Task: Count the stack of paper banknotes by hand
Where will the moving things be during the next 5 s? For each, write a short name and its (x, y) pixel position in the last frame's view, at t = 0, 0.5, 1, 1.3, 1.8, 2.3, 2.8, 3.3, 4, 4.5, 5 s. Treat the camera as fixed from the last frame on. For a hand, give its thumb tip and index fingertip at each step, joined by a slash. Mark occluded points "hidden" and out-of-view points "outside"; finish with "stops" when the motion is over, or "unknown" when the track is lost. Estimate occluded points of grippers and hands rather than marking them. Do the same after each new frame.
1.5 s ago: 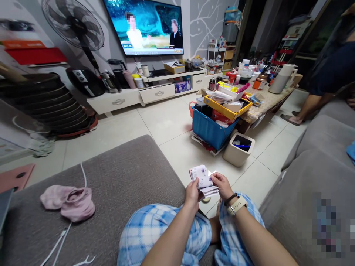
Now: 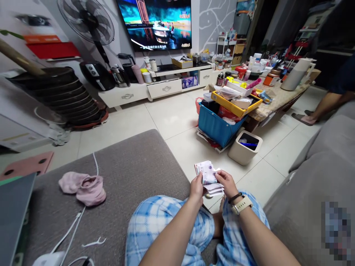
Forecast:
stack of purple paper banknotes: (209, 179) (209, 177) (209, 174) (210, 176) (207, 172) (201, 172) (217, 180) (218, 169) (208, 179) (204, 243) (245, 206)
left hand: (203, 171)/(206, 173) (204, 173)/(207, 173) (207, 175)/(208, 173) (207, 173)/(208, 173) (204, 171)/(208, 170) (195, 164)/(201, 162) (211, 171)/(218, 171) (213, 161)/(216, 163) (204, 173)/(205, 177) (199, 233)/(203, 229) (238, 202)/(238, 200)
right hand: (215, 174)/(215, 177) (216, 174)/(215, 178) (217, 173)/(220, 174) (216, 173)/(220, 178) (210, 168)/(213, 171) (202, 170)/(208, 173) (222, 185)/(226, 187) (225, 168)/(220, 172) (218, 175)/(212, 181) (297, 256)/(277, 240) unknown

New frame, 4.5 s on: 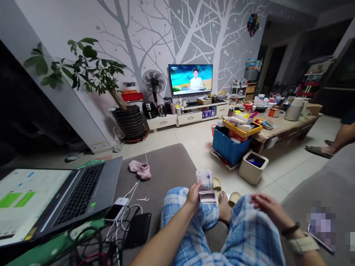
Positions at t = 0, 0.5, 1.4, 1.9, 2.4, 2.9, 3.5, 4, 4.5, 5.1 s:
stack of purple paper banknotes: (206, 187) (228, 169) (228, 170) (235, 178) (234, 179) (231, 173) stops
left hand: (204, 179)/(206, 183) (224, 165)/(225, 167) (229, 166)/(229, 167) (235, 175)/(235, 175) (236, 175)/(236, 175) (227, 169)/(231, 171) (229, 171)/(230, 172) (231, 174)/(230, 173) (228, 171)/(231, 172) (229, 171)/(230, 172)

